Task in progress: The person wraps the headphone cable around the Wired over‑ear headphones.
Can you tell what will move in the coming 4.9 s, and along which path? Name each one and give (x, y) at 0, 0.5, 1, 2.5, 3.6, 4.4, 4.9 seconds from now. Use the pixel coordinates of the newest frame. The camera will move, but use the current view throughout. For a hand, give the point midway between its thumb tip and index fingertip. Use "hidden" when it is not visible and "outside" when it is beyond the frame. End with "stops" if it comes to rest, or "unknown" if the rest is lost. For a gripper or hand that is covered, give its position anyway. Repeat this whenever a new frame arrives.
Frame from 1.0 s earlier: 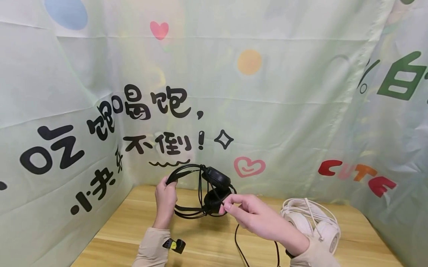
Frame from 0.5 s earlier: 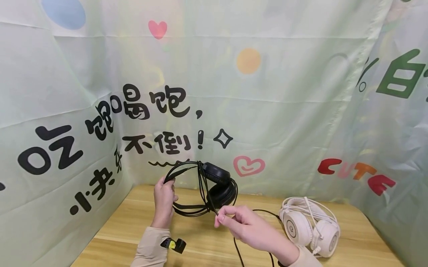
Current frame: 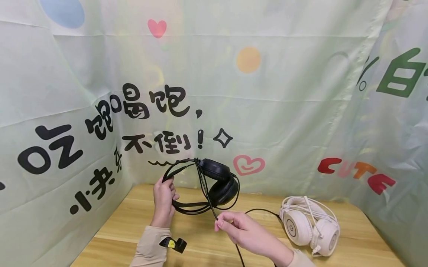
black wired over-ear headphones: (204, 186) (204, 185) (206, 184) (209, 183) (209, 189) (210, 198) (212, 205)
right hand: (220, 231) (223, 231) (228, 235) (242, 242) (253, 233) (258, 222) (261, 212)

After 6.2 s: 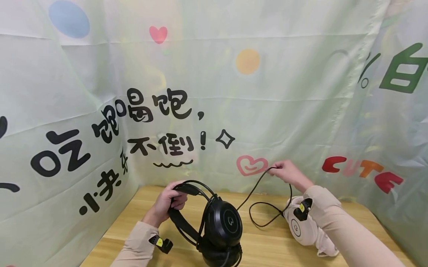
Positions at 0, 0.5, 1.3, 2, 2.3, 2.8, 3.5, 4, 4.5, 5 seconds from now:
black wired over-ear headphones: (212, 225) (214, 222) (216, 216) (214, 203) (215, 198) (216, 194) (214, 188) (210, 182) stops
left hand: (190, 194) (195, 195) (205, 191) (197, 182) (195, 180) (194, 178) (191, 175) (186, 172) stops
right hand: (274, 174) (277, 162) (266, 152) (265, 159) (259, 166) (253, 173) (239, 181) (231, 190) (228, 203) (227, 221)

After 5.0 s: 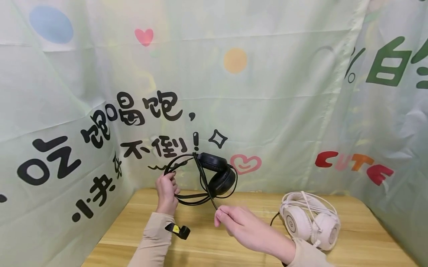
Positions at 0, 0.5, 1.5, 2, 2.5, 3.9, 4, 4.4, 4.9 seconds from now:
black wired over-ear headphones: (203, 179) (203, 176) (206, 178) (212, 192) (216, 206) (219, 225) (218, 225) (212, 224) (214, 221)
left hand: (177, 175) (175, 177) (178, 177) (184, 180) (185, 187) (199, 198) (200, 198) (197, 196) (199, 192)
right hand: (220, 221) (229, 231) (234, 230) (241, 231) unknown

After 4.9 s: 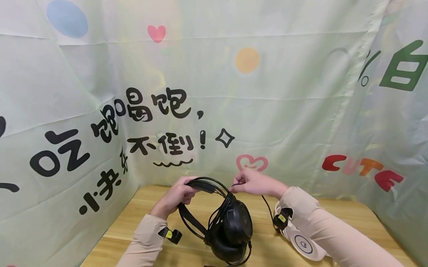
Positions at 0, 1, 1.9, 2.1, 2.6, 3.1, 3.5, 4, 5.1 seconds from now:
black wired over-ear headphones: (220, 220) (217, 221) (215, 209) (214, 208) (215, 203) (215, 192) (220, 186) (220, 181) (224, 177)
left hand: (205, 190) (205, 193) (201, 187) (200, 185) (198, 180) (195, 178) (192, 175) (190, 176) (194, 177)
right hand: (239, 192) (249, 174) (252, 171) (252, 170) (246, 176) (234, 205) (222, 234) (223, 244) (240, 209)

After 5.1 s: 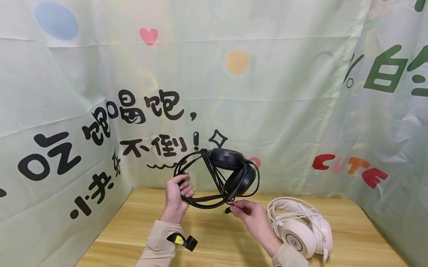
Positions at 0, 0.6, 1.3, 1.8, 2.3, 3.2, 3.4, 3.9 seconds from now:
black wired over-ear headphones: (217, 178) (218, 176) (220, 180) (221, 182) (215, 186) (208, 204) (207, 208) (208, 213)
left hand: (188, 178) (190, 178) (191, 180) (191, 181) (187, 184) (184, 199) (186, 202) (185, 209)
right hand: (234, 209) (235, 199) (226, 209) (228, 212) (238, 219) (250, 236) (250, 237) (253, 239)

